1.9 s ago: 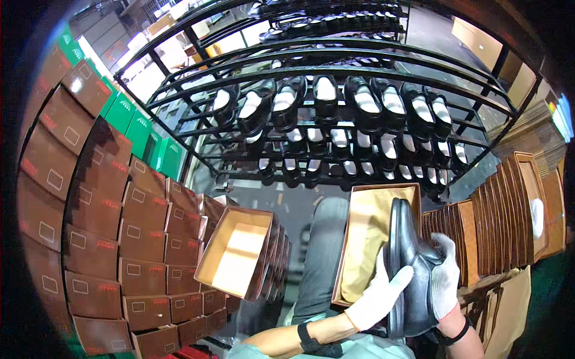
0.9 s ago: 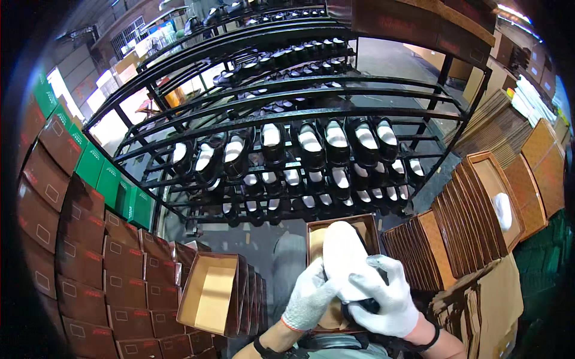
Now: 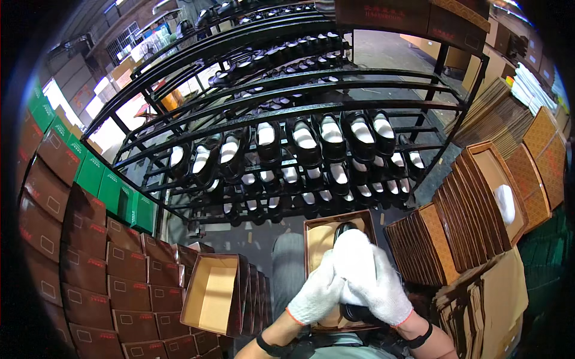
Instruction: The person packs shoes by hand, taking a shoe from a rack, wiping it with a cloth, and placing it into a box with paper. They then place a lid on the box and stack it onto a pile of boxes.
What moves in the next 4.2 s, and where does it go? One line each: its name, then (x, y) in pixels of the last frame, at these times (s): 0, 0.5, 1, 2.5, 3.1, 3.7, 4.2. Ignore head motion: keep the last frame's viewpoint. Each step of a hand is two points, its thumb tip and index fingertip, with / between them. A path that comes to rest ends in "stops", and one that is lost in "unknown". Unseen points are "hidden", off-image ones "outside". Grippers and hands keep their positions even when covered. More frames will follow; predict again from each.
black leather shoe: (350, 278) (350, 278) (350, 278) (355, 265) (320, 259) (309, 264) (311, 261)
white shoe insert: (354, 264) (359, 263) (373, 261) (354, 267) hidden hidden hidden
white shoe insert: (505, 204) (505, 204) (505, 204) (508, 196) (451, 236) (362, 291) (365, 278)
left hand: (343, 274)/(346, 258) (346, 268)/(344, 252) (360, 276)/(363, 263) (339, 304)/(331, 271) (345, 299)/(318, 258) (334, 283)/(358, 260) (316, 271)/(348, 257)
right hand: (350, 283)/(359, 248) (355, 281)/(358, 245) (370, 278)/(375, 246) (504, 205)/(515, 183) (462, 238)/(480, 200) (354, 311)/(365, 290) (360, 296)/(367, 275)

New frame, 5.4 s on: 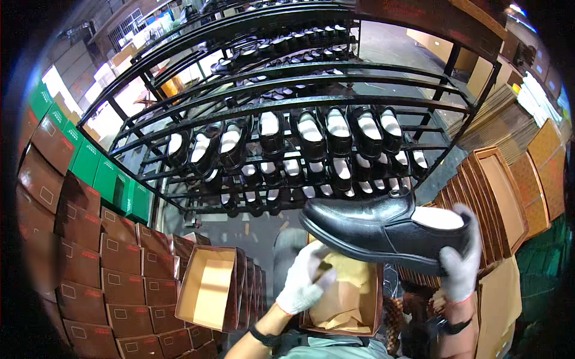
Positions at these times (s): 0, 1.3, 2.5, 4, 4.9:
black leather shoe: (388, 233) (372, 276) hidden hidden hidden
brown shoebox: (343, 285) (343, 285) (337, 297) hidden hidden
orange patterned box lid: (501, 197) (503, 192) (338, 289) hidden hidden
brown shoebox: (207, 286) (207, 286) (207, 286) (380, 291) hidden
tan packing paper: hidden hidden hidden (475, 293) (317, 241)
left hand: (336, 271)/(327, 246) (385, 252)/(363, 223) (304, 257)/(302, 230) (355, 315)/(371, 265) (281, 279)/(286, 272)
right hand: (443, 250)/(456, 206) (521, 263)/(522, 249) (368, 258)/(375, 229) (491, 277)/(491, 274) (373, 131)/(387, 131)

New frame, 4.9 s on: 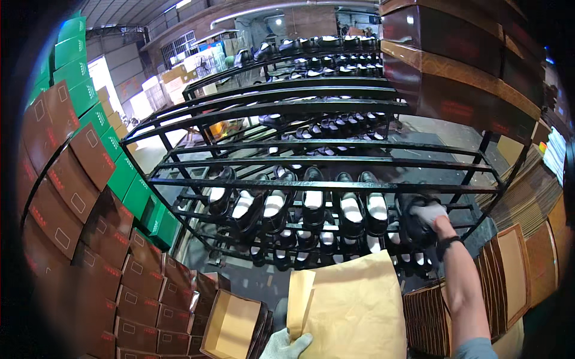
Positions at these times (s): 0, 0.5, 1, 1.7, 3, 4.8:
brown shoebox: hidden hidden (354, 348) (354, 348) (356, 132) hidden
tan packing paper: (346, 310) (315, 333) (349, 332) (341, 350) hidden hidden
pair of black shoes: (418, 215) (414, 317) (399, 308) (379, 340) hidden hidden
orange patterned box lid: (513, 269) (513, 269) (513, 269) (473, 291) (348, 99) hidden
left hand: (309, 338)/(313, 332) (294, 347)/(293, 339) outside outside/(309, 333) (271, 119)/(299, 106) (324, 342)/(326, 336)
right hand: (412, 210)/(425, 209) (443, 343)/(449, 316) (371, 335)/(365, 328) (518, 312)/(501, 296) (505, 120)/(435, 69) (369, 244)/(382, 234)

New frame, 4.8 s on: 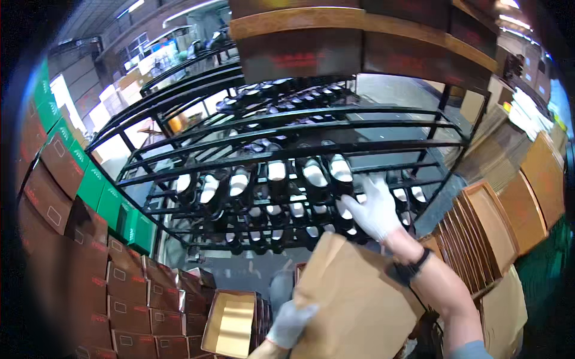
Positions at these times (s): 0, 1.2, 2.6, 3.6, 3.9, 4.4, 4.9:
brown shoebox: (304, 283) (304, 283) (345, 321) (342, 316) hidden hidden hidden
tan packing paper: (355, 301) (329, 306) hidden hidden hidden hidden hidden
pair of black shoes: (327, 174) (366, 305) hidden hidden hidden hidden hidden
orange patterned box lid: (491, 223) (491, 223) (344, 309) (332, 306) hidden hidden hidden
brown shoebox: (230, 324) (230, 324) (230, 324) (225, 284) (343, 312) (311, 344) (311, 344)
tan packing paper: hidden hidden hidden (510, 309) (484, 323) (340, 287) (282, 287)
pair of black shoes: (259, 181) (259, 181) (259, 181) (259, 181) (259, 181) (259, 181) (271, 169)
left hand: (316, 314)/(317, 307) (383, 347)/(378, 321) (312, 282)/(312, 264) (249, 322)/(248, 310) (295, 334)/(315, 319) (296, 311)/(299, 305) (276, 329)/(267, 316)
right hand: (340, 205)/(351, 194) (390, 286)/(380, 269) (365, 292)/(373, 255) (491, 319)/(490, 323) (496, 289)/(495, 293) (290, 196)/(301, 178) (246, 179)/(263, 169)

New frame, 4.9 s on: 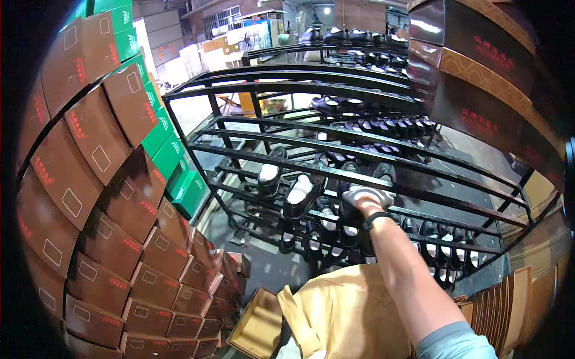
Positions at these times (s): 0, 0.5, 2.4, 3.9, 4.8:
brown shoebox: outside outside (391, 355) hidden hidden
tan packing paper: (346, 314) (342, 331) hidden hidden hidden
pair of black shoes: (367, 190) (447, 252) hidden hidden hidden
orange patterned box lid: (519, 305) (519, 305) (396, 342) hidden hidden
brown shoebox: (257, 323) (257, 323) (257, 323) hidden (342, 316)
left hand: (323, 353)/(317, 337) outside/(301, 340) outside/(359, 356) unknown
right hand: (341, 192)/(358, 186) (452, 261)/(448, 259) outside/(436, 353) unknown

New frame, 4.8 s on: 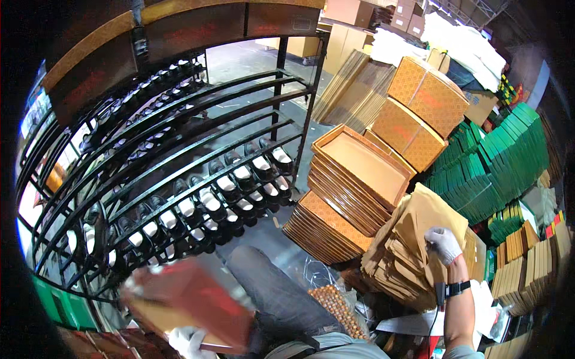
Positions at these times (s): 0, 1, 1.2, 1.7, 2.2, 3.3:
brown shoebox: (189, 305) hidden hidden (199, 258) stops
tan packing paper: (433, 224) (213, 293) (215, 290) (221, 283) (216, 289) (239, 304)
pair of black shoes: (83, 241) (83, 241) (79, 232) (106, 213) (98, 216) (269, 283)
left hand: (209, 338)/(202, 329) (227, 304)/(219, 302) (230, 305)/(224, 302) (220, 306)/(219, 310) (232, 306)/(225, 305) (303, 316)/(291, 300)
right hand: (425, 234)/(425, 240) (68, 252)/(81, 235) (64, 251)/(76, 236) (102, 219)/(109, 209) (86, 234)/(91, 223) (246, 279)/(236, 274)

